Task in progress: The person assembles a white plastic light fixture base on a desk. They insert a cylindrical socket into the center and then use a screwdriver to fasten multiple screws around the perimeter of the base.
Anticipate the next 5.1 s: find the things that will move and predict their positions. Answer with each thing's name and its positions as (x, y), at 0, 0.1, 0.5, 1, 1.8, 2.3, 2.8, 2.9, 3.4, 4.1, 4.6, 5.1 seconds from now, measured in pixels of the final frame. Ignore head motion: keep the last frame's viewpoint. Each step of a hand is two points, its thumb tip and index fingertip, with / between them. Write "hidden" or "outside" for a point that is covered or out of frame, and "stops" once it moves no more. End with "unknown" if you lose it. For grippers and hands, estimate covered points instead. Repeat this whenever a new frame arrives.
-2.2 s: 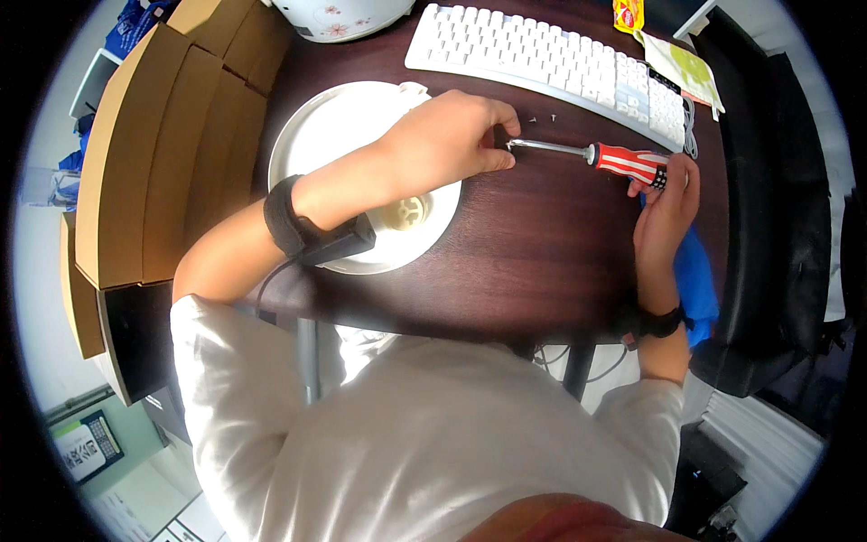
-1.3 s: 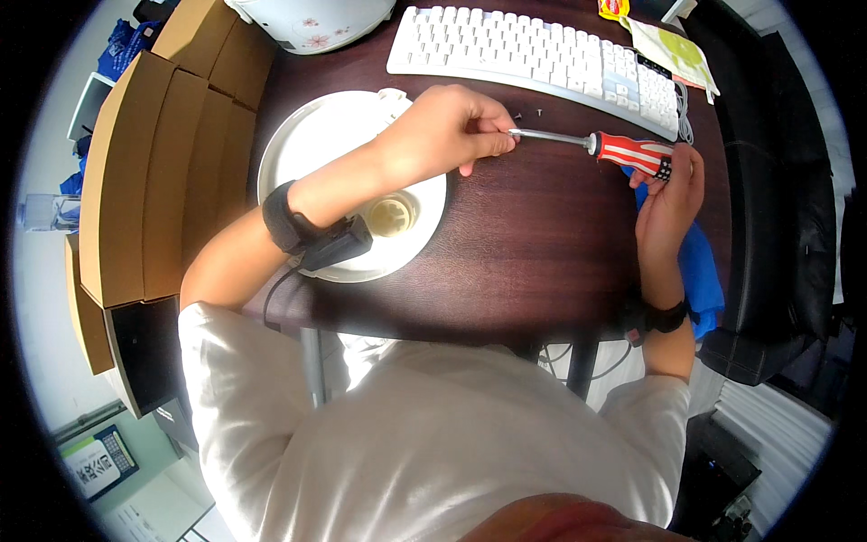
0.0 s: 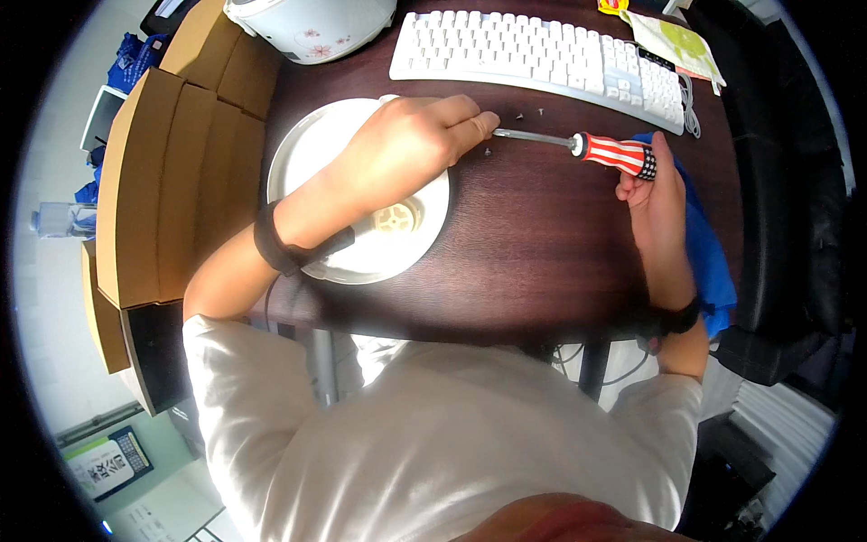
round white plastic base: (359, 191) (359, 191) (359, 191) (359, 191) (359, 191) (359, 191) (362, 179) (362, 174) (351, 171) (348, 175) (351, 174) (316, 161)
flag-pattern screwdriver: (596, 149) (597, 149) (581, 144) (554, 152) (538, 187) (529, 191) (479, 178) (444, 185) (372, 203) (339, 209) (315, 227) (349, 221)
small metal screw: (493, 131) (496, 131) (478, 117) (444, 113) (426, 151) (433, 161) (379, 176) (352, 193) (311, 213) (303, 216) (287, 225) (306, 211)
left hand: (456, 143)/(489, 117) (452, 142)/(491, 117) (451, 128)/(481, 105) (432, 123)/(442, 113) (418, 166)/(420, 146) (276, 169)/(268, 147) (305, 127)/(323, 123) (303, 120)/(322, 113) (286, 140)/(320, 112) (287, 145)/(313, 113) (303, 162)/(311, 119) (281, 165)/(276, 120)
right hand: (657, 137)/(635, 151) (655, 137)/(633, 151) (648, 139)/(627, 158) (618, 176)/(606, 162) (581, 212)/(569, 184) (565, 210)/(554, 187) (522, 200)/(517, 166) (492, 203)/(486, 163) (410, 221)/(393, 172) (365, 230)/(334, 181) (324, 254)/(320, 214) (367, 235)/(368, 210)

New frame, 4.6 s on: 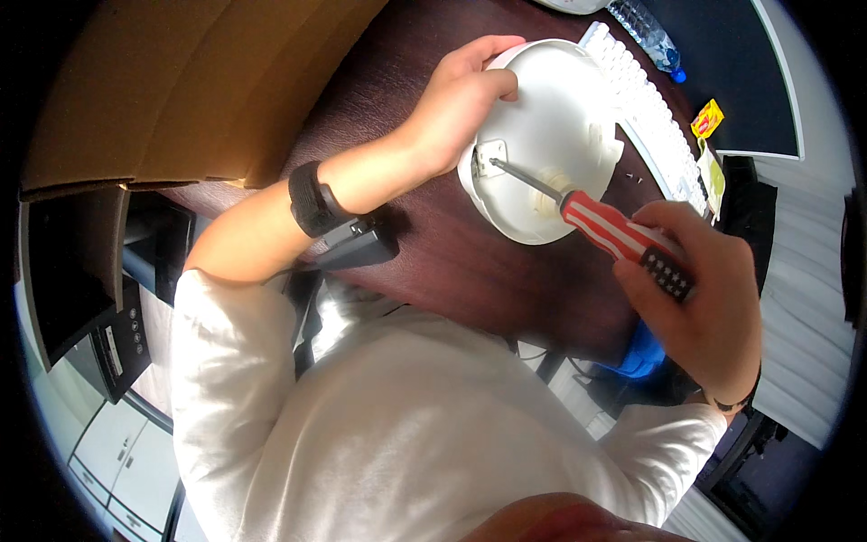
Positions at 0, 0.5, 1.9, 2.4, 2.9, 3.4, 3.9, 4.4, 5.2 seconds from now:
round white plastic base: (542, 141) (546, 112) (573, 75) (580, 71) (583, 72) (588, 72) (585, 66) (589, 69) (566, 43)
flag-pattern screwdriver: (587, 215) (593, 220) (525, 206) (510, 198) (496, 195) (494, 185) (495, 184) (484, 186) (524, 137)
small metal screw: (493, 161) (498, 150) (476, 103) (469, 94) (469, 89) (473, 78) (474, 79) (467, 76) (465, 62)
left hand: (514, 89)/(534, 51) (508, 78)/(521, 21) (488, 71)/outside (489, 62)/outside (479, 64)/outside (490, 63)/outside (484, 65)/outside (483, 70)/outside (483, 51)/outside
right hand: (639, 273)/(642, 232) (656, 271)/(656, 248) (572, 248)/(544, 259) (553, 243)/(524, 260) (542, 248)/(503, 274) (538, 247)/(503, 267) (538, 244)/(495, 268) (527, 243)/(486, 264) (569, 182)/(557, 173)

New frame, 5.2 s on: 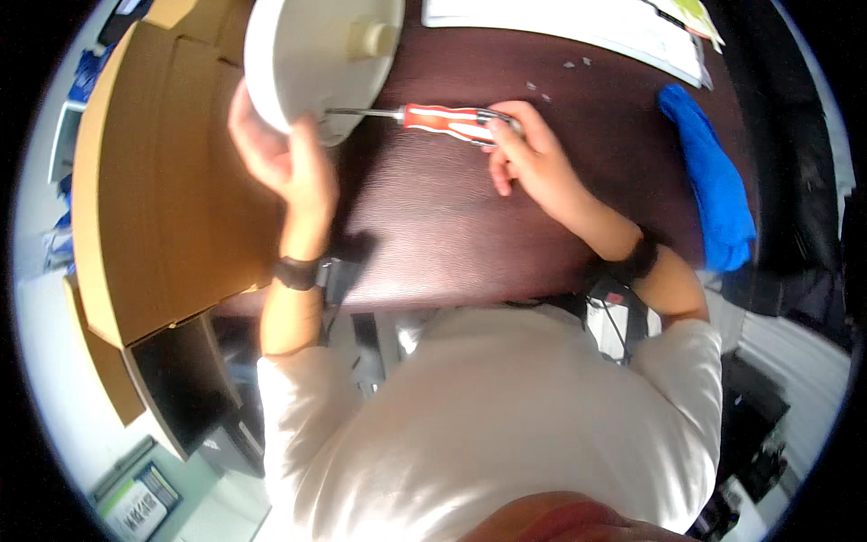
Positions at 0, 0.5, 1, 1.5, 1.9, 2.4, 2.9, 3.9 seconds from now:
round white plastic base: (325, 54) (324, 54) (327, 52) (321, 53) (317, 55) (330, 52) (336, 37) (341, 32)
flag-pattern screwdriver: (425, 118) (427, 125) (424, 129) (418, 135) (417, 134) (427, 139) (430, 146) (436, 146)
left hand: (303, 110)/(249, 80) (303, 119)/(254, 80) (307, 122)/(276, 81) (303, 118)/(270, 85) (303, 118)/(268, 84) (307, 118)/(273, 83) (315, 133)/(288, 94) (319, 132)/(291, 92)
right hand: (493, 124)/(489, 121) (478, 155)/(496, 130) (474, 161)/(489, 132) (467, 174)/(478, 140) (466, 175)/(474, 138) (468, 186)/(484, 139) (471, 184)/(485, 145) (471, 186)/(493, 146)

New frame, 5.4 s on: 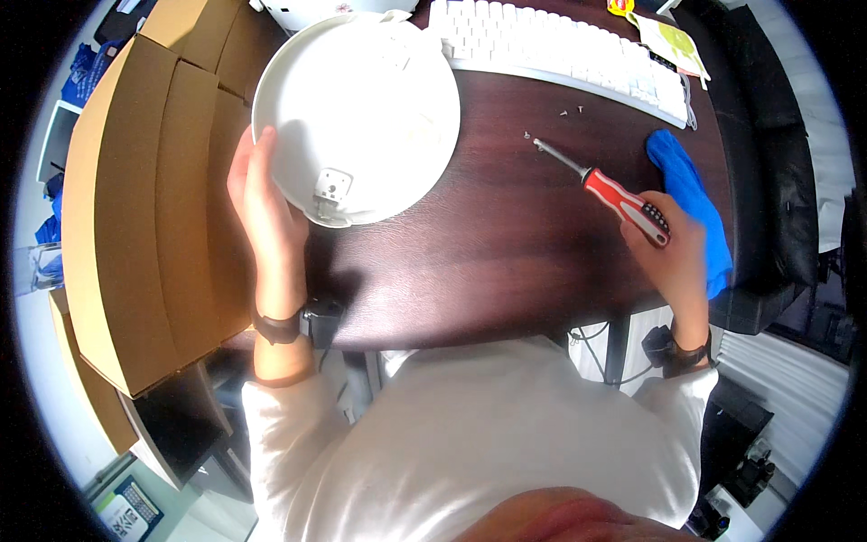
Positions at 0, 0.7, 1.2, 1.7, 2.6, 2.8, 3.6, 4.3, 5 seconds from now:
round white plastic base: (356, 119) (376, 134) (393, 141) stops
flag-pattern screwdriver: (604, 190) (591, 180) (601, 181) (597, 180) (569, 161) (533, 169) (507, 203) (542, 204) (534, 172)
small metal screw: (536, 145) (536, 145) (536, 145) (511, 134) (458, 114) (416, 135) (417, 190) hidden hidden
small metal screw: (527, 135) (527, 135) (527, 135) (526, 140) (454, 112) (413, 133) (390, 150) (396, 143) (402, 137)
left hand: (267, 130)/(279, 111) (288, 127)/(286, 103) (316, 129)/(303, 104) (315, 131)/(303, 104) (348, 142)/(321, 99) (386, 165)/(369, 118) (376, 164)/(380, 147) (389, 164)/(391, 150) (382, 153)/(384, 137)
right hand: (627, 223)/(640, 202) (614, 213)/(628, 193) (625, 213)/(639, 193) (625, 214)/(637, 192) (610, 202)/(618, 167) (582, 207)/(583, 170) (553, 228)/(552, 193) (584, 238)/(583, 196) (584, 206)/(579, 164)

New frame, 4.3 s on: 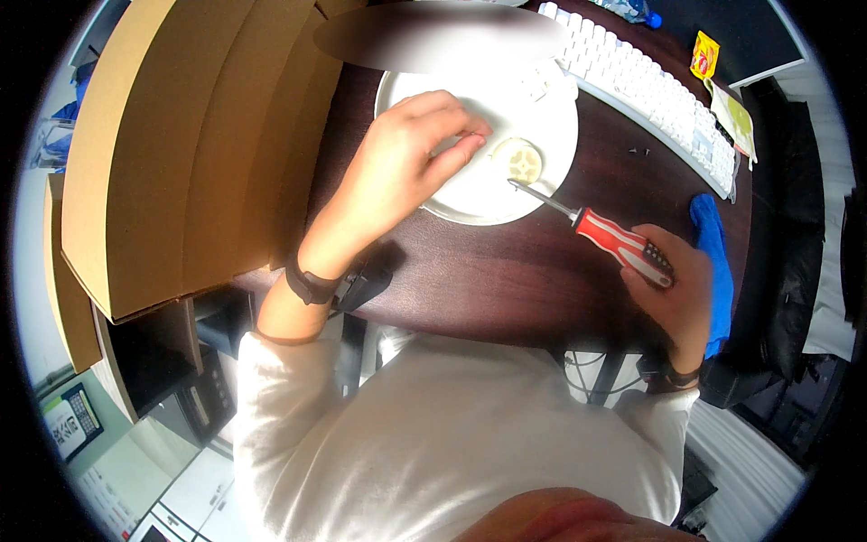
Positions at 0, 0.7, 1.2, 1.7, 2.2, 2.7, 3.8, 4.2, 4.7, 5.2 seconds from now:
flag-pattern screwdriver: (596, 229) (602, 198) (578, 162) (566, 165) (568, 161) (570, 163) (564, 167) (598, 155) (557, 188) (554, 183)
small metal screw: hidden hidden (472, 214) (472, 214) (472, 214) (472, 214) (472, 214) (472, 214) (481, 211) (514, 202)
small metal screw: (468, 125) (476, 121) (451, 93) (450, 100) (450, 100) (450, 100) (452, 110) (470, 98) (440, 158) (431, 153)
left hand: (472, 144)/(478, 131) (472, 130)/(476, 116) (438, 98)/(444, 85) (437, 101)/(444, 88) (443, 104)/(448, 90) (440, 108)/(445, 94) (439, 109)/(450, 104) (404, 70)/(404, 47) (412, 78)/(394, 56) (408, 78)/(408, 55)
right hand: (625, 272)/(636, 233) (638, 244)/(644, 204) (605, 209)/(613, 166) (597, 206)/(603, 165) (609, 189)/(588, 166) (611, 188)/(584, 166) (603, 201)/(588, 170) (632, 192)/(623, 158) (597, 219)/(596, 180) (601, 216)/(600, 175)

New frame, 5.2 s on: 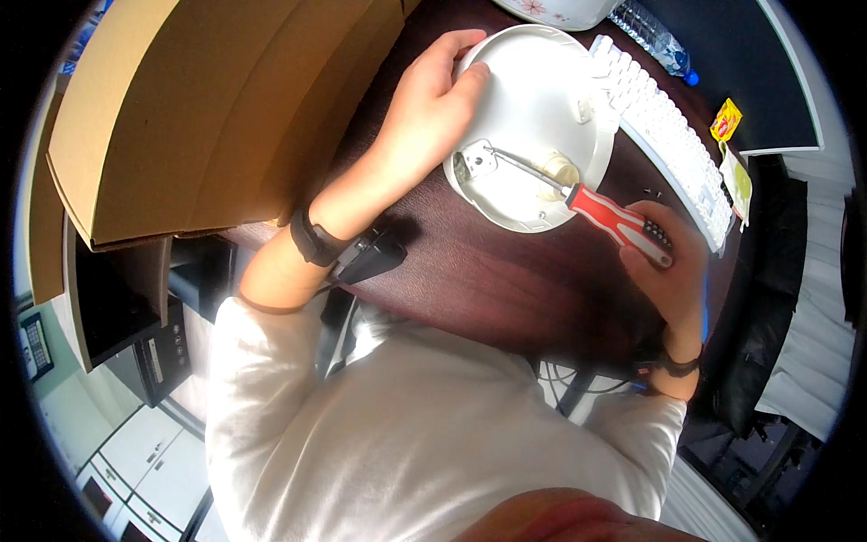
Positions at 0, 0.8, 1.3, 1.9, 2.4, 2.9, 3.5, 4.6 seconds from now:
flag-pattern screwdriver: (591, 206) (590, 204) (591, 200) (590, 220) (585, 228) (597, 216) (600, 208) (601, 217)
small metal screw: (542, 214) (545, 216) (545, 217) hidden hidden (547, 192) stops
right hand: (626, 246)/(634, 210) (641, 267)/(656, 222) (640, 263)/(657, 208) (637, 282)/(645, 263) (663, 260)/(632, 290) (649, 284)/(668, 248) (671, 252)/(685, 238) (660, 273)/(676, 241)

